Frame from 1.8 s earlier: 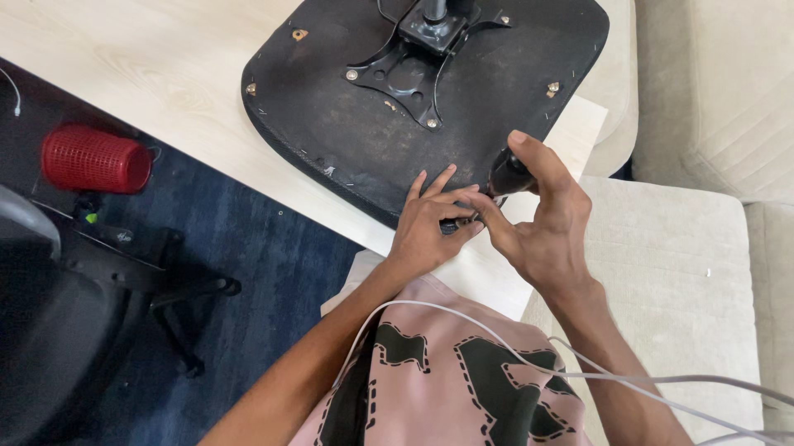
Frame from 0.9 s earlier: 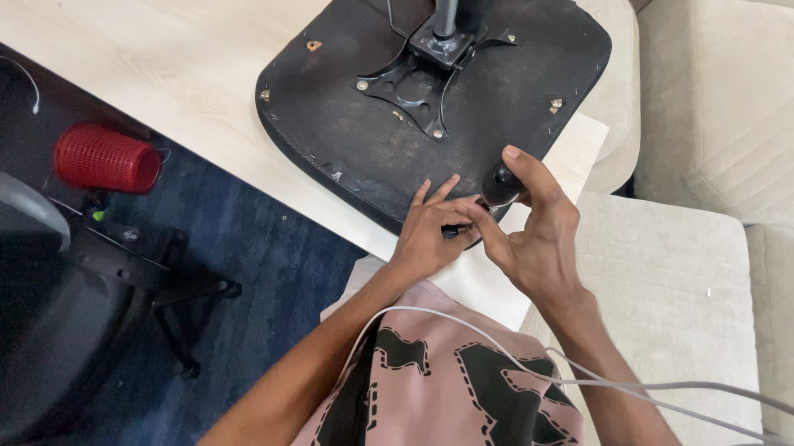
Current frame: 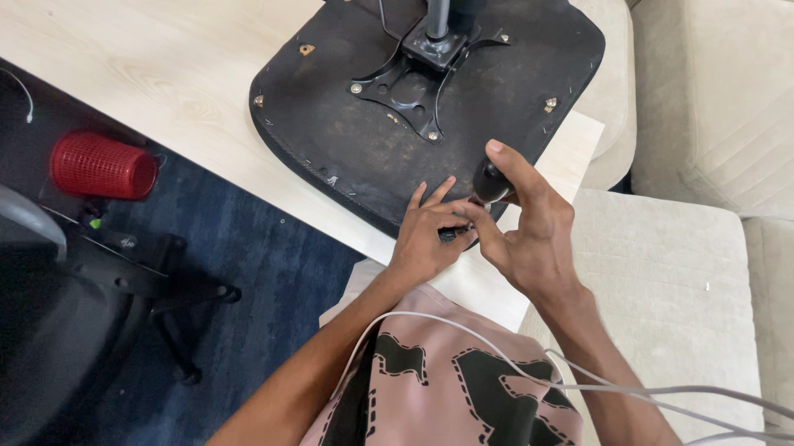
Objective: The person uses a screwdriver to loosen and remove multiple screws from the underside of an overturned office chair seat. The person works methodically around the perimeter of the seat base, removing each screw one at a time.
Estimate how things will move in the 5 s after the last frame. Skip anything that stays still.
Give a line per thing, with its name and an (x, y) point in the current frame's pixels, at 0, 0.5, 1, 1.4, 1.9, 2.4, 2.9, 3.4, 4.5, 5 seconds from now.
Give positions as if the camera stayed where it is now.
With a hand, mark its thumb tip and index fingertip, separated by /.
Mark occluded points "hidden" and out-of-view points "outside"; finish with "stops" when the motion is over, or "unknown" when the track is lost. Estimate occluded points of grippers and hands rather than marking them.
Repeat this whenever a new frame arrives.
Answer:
black-handled screwdriver: (489, 188) (503, 187) (503, 181) (509, 169) (512, 168) (506, 170) (504, 169) (505, 178) (499, 181) (501, 184)
right hand: (461, 205)/(499, 146) (471, 198)/(518, 144) (469, 195)/(520, 133) (489, 193)/(534, 124) (483, 188)/(536, 122) (475, 192)/(522, 128) (479, 189)/(521, 127) (468, 197)/(521, 133) (477, 196)/(507, 138) (475, 199)/(514, 142)

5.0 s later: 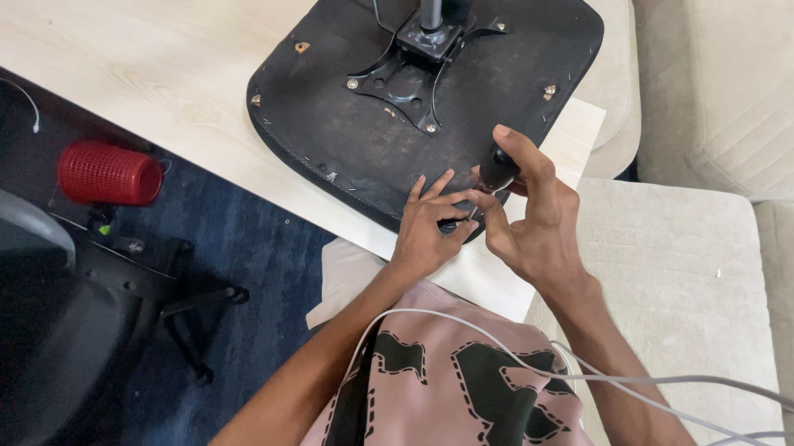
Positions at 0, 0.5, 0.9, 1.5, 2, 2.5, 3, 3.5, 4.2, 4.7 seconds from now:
right hand: (469, 191)/(504, 131) (472, 190)/(517, 123) (474, 189)/(508, 130) (465, 190)/(511, 124) (462, 191)/(506, 132) (474, 185)/(520, 128) (469, 190)/(509, 131) (468, 192)/(505, 131) (456, 190)/(511, 124) (458, 200)/(496, 139)

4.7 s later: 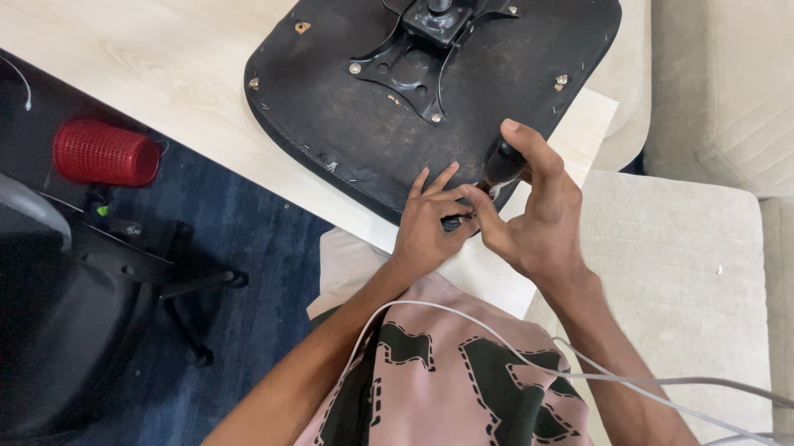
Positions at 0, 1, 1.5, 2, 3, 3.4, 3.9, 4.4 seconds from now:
black-handled screwdriver: (499, 168) (506, 169) (513, 169) (511, 166) (515, 171) (508, 173) (509, 174) (502, 183)
right hand: (469, 190)/(517, 127) (469, 187)/(527, 134) (476, 184)/(535, 131) (479, 186)/(531, 132) (483, 189)/(534, 136) (474, 194)/(527, 141) (469, 191)/(526, 136) (477, 192)/(510, 141)

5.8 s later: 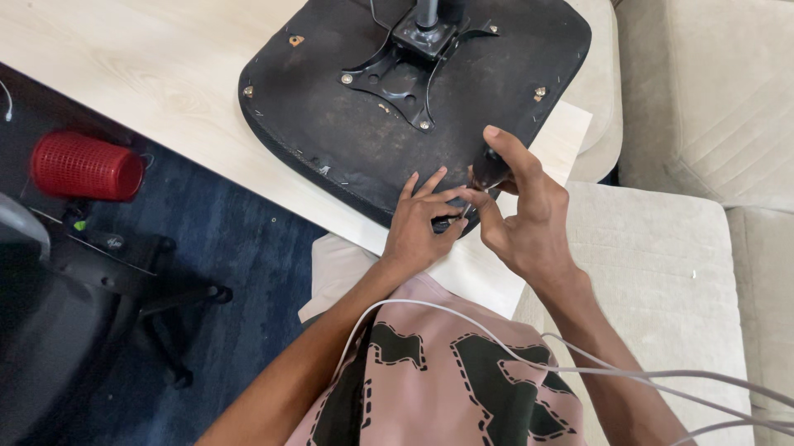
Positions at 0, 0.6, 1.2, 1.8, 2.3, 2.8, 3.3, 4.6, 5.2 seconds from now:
black-handled screwdriver: (489, 172) (493, 173) (500, 169) (450, 128) (523, 144) (486, 196) (492, 199) (551, 114) (504, 103)
black office chair seat: (414, 88) (414, 88) (414, 88) (406, 89) (403, 89) (405, 83) (404, 83) (384, 74) (408, 86)
left hand: (463, 223)/(460, 217) (465, 225)/(460, 216) (462, 226)/(459, 218) (333, 180)/(296, 172) (296, 131)/(269, 152) (259, 89)/(220, 71) (256, 98)/(228, 87) (293, 177)/(287, 187) (380, 206)/(361, 229)
right hand: (462, 189)/(491, 129) (457, 188)/(501, 128) (473, 186)/(517, 126) (419, 139)/(474, 83) (509, 160)/(511, 156) (449, 201)/(497, 173) (453, 203)/(473, 187) (523, 117)/(529, 112) (498, 53)/(498, 62)

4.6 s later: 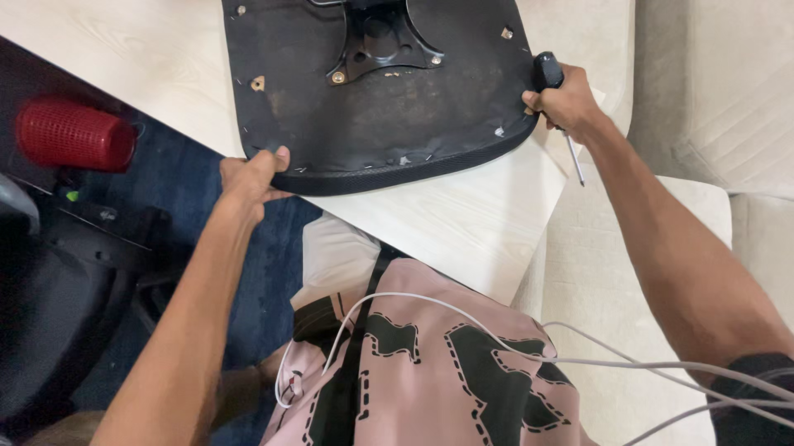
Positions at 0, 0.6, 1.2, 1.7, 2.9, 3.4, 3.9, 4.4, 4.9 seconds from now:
black-handled screwdriver: (555, 93) (499, 75) (368, 118) (359, 132) (340, 142) (354, 141) (341, 143) (338, 142) (339, 135)
black office chair seat: (378, 45) (399, 55) (388, 52) stops
left hand: (285, 152)/(279, 163) (371, 184)/(353, 207) (360, 190)/(352, 179) stops
right hand: (525, 96)/(532, 91) (494, 20)/(494, 29) (345, 128)/(366, 58) (328, 146)/(345, 94) (329, 167)/(315, 100) (337, 169)/(337, 97) (339, 176)/(321, 106) (324, 179)/(320, 94) (333, 169)/(321, 81)

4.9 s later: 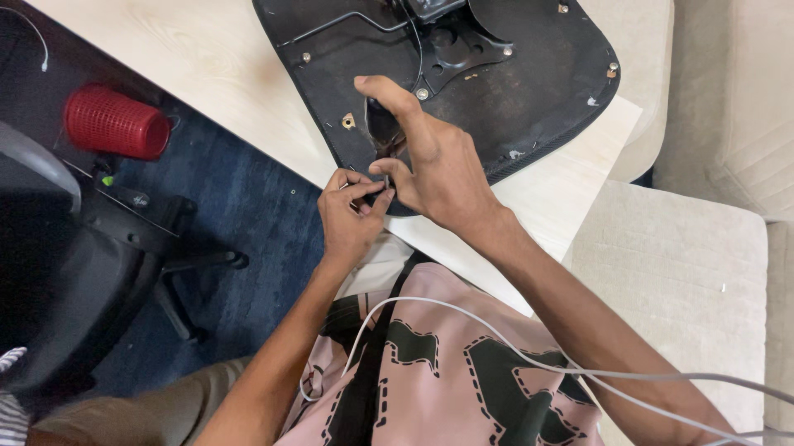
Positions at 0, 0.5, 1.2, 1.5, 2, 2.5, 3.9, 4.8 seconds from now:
black-handled screwdriver: (385, 133) (382, 129) (381, 129) (372, 149) (374, 146) (376, 139) (355, 154) (379, 133)
right hand: (374, 166)/(374, 78) (392, 166)/(376, 79) (382, 169)/(383, 83) (378, 168)/(365, 108) (374, 168)/(367, 107) (363, 173)/(359, 111) (359, 177)/(337, 121) (378, 169)/(370, 97)

